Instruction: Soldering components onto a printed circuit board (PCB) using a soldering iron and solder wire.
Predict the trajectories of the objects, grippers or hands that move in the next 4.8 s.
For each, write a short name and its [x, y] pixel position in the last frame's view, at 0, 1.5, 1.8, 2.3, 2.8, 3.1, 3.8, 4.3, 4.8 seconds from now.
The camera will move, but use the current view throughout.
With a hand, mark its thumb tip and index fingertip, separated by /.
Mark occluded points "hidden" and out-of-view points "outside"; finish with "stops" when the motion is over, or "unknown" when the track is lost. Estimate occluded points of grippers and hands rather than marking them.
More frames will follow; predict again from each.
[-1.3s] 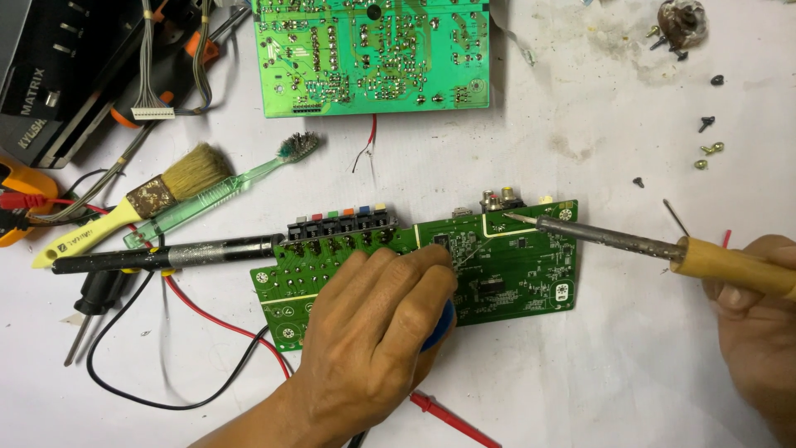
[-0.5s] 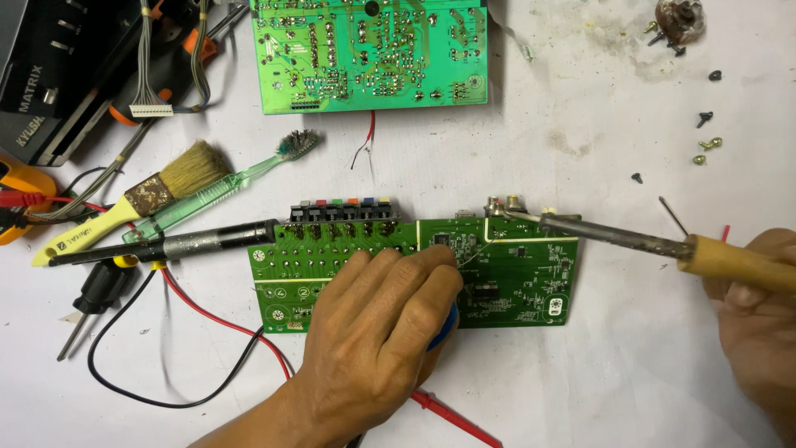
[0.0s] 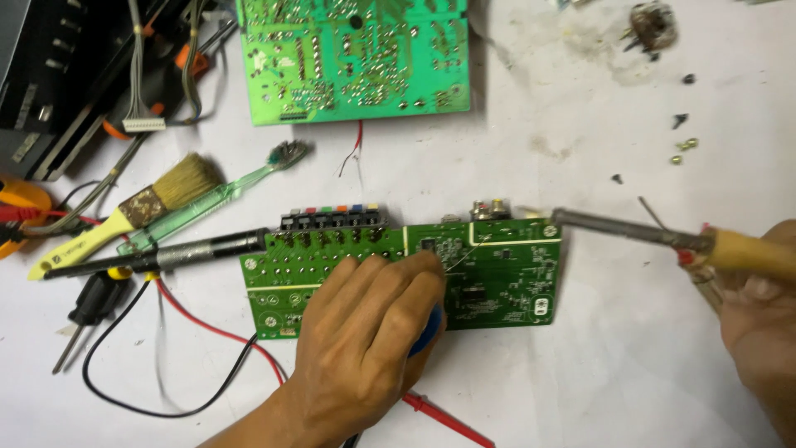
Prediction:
soldering iron with wooden handle: [728, 250] outside outside [711, 221] [688, 252] [690, 246] [682, 228] stops
long dark green circuit board with connectors: [398, 276] [406, 280] [401, 283] [405, 285] [410, 288] [404, 283] [401, 288] stops
blue solder wire spool: [427, 329] [412, 361] [411, 364] [405, 329] [431, 324] [426, 315] [433, 312] [437, 310] [440, 310]
left hand: [437, 290]/[432, 280] [434, 320]/[428, 319] [430, 323]/[424, 320] [424, 285]/[418, 290] [439, 275]/[441, 283] [435, 272]/[433, 274] [443, 278]/[439, 263] stops
right hand: outside/[775, 283] outside outside outside/[792, 207] outside/[764, 244] [740, 250]/[741, 255] [774, 236]/[744, 218] [790, 233]/[755, 222] [795, 228]/[749, 221]

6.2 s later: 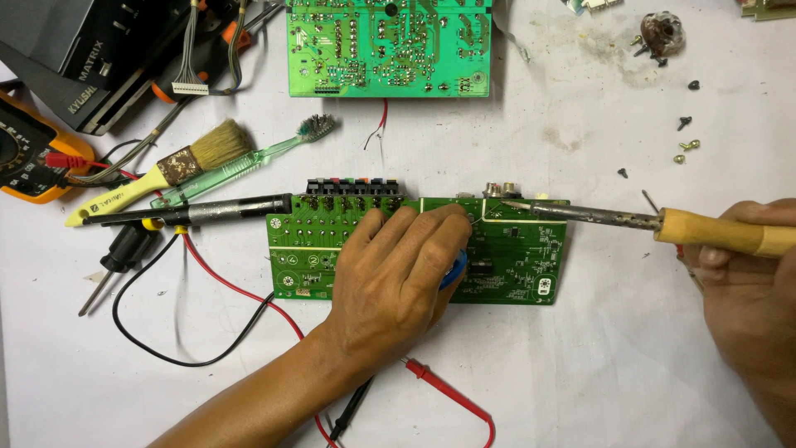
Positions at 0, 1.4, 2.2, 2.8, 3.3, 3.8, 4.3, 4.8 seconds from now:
soldering iron with wooden handle: [680, 227] [682, 230] [710, 227] [686, 244] [680, 242] stops
right hand: outside/[750, 220] outside/[751, 228] [764, 243]/[767, 222] [771, 257]/[753, 241] outside/[749, 238] [795, 249]/[746, 239] [795, 246]/[748, 239] outside/[747, 237]

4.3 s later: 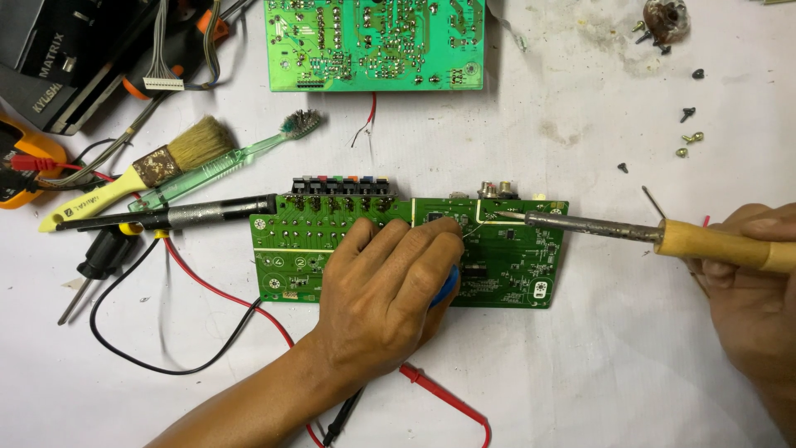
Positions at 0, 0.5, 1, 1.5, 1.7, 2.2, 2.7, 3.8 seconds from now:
soldering iron with wooden handle: [682, 239] [681, 239] [694, 236] [683, 236] [681, 237] [699, 233] [686, 230] [686, 229]
right hand: outside/[751, 236] outside/[751, 234] [792, 255]/[761, 224] outside/[752, 231] outside/[748, 233] outside/[769, 221] [788, 236]/[758, 224] [793, 234]/[771, 214]

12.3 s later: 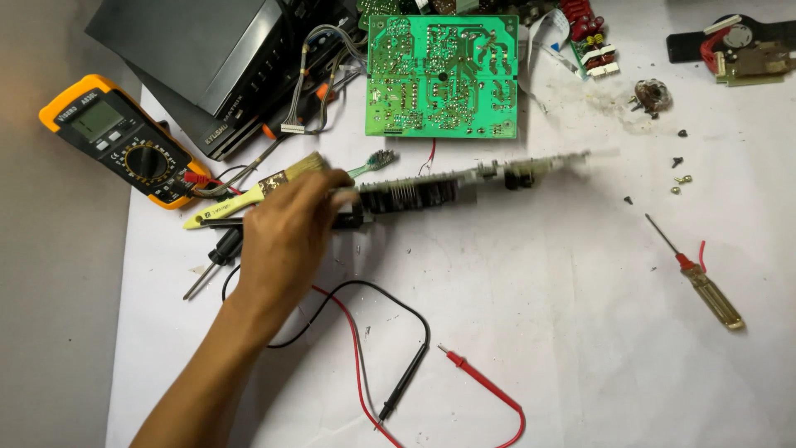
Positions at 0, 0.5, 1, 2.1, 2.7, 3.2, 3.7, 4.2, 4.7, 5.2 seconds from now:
long dark green circuit board with connectors: [460, 180] [445, 135] [436, 143] [477, 197] [518, 239] [514, 233] [546, 197] [542, 231] [536, 244] [536, 244]
left hand: [354, 194]/[344, 183] [327, 139]/[329, 142] [329, 151]/[325, 138] [361, 180]/[366, 187] [408, 212]/[411, 222] [403, 209]/[408, 217] [404, 198]/[409, 197] [420, 269]/[432, 263] [353, 314]/[349, 316] [359, 329]/[367, 328]

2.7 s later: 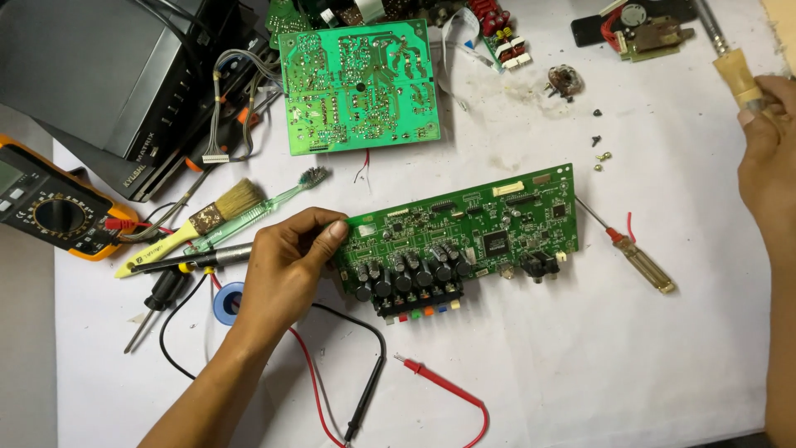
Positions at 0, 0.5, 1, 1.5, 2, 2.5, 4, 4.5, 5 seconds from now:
soldering iron with wooden handle: [734, 71] [718, 81] [724, 85] stops
long dark green circuit board with connectors: [454, 236] [449, 231] [459, 195] [466, 228] [463, 241] stops
left hand: [344, 226]/[350, 235] [338, 223]/[345, 230] [323, 215]/[327, 214] [349, 284]/[359, 277] [294, 338]/[291, 341] [307, 351]/[317, 349] [288, 285]/[318, 272] [311, 299]/[334, 292] [326, 267]/[345, 253]
right hand: [752, 112]/[761, 80] [732, 117]/[745, 80] [573, 211]/[603, 123] [615, 195]/[562, 173] [601, 231]/[582, 206] [492, 343]/[474, 332] [502, 327]/[486, 312] [505, 327]/[490, 310] [490, 338]/[486, 327]

